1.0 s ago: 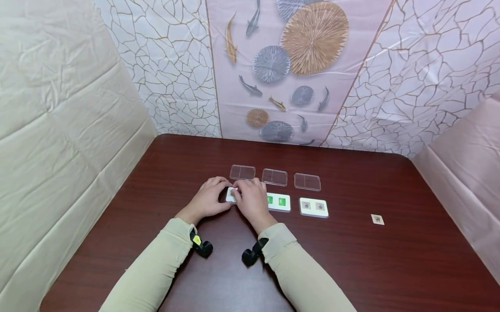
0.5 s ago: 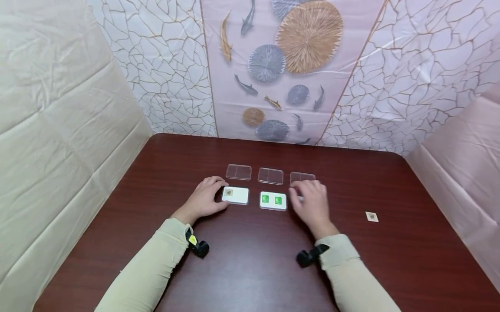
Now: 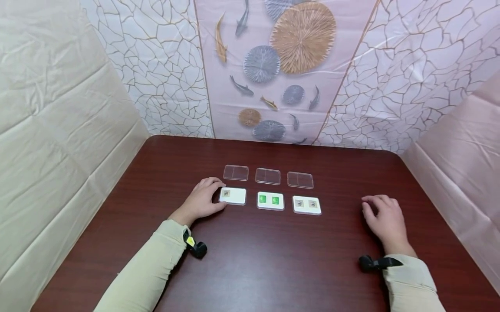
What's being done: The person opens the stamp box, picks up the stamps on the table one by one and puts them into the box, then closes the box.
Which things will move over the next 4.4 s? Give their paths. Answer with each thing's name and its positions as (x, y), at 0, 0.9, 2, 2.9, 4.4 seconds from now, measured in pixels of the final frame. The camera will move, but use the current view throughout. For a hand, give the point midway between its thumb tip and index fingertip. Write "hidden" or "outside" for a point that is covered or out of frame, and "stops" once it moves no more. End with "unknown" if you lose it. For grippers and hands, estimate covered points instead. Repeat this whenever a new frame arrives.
small cream stamp with brown picture: (367, 214) (367, 212) (322, 191) (241, 192) (238, 194)
right hand: (366, 201) (370, 210) (331, 190) (247, 189) (243, 174)

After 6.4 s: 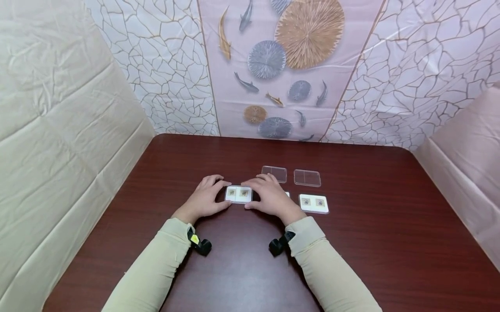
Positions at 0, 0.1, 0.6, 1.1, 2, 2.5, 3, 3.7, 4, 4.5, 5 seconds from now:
clear plastic box lid: (274, 174) (274, 174) (273, 174) (276, 180) (277, 197) (278, 197) (278, 198) (285, 201) hidden hidden hidden
clear plastic box lid: (307, 178) (307, 178) (307, 178) (307, 178) (307, 178) (307, 178) (307, 178) (308, 178) (313, 182) (315, 199) (316, 202)
left hand: (236, 191) (235, 191) (251, 191) (265, 193) (272, 195) (272, 195) (272, 195) (298, 197) (305, 198) stops
right hand: (251, 190) (260, 182) (283, 174) (286, 183) (287, 199) (288, 201) (291, 197) (316, 179) (319, 183) (323, 200) (323, 205)

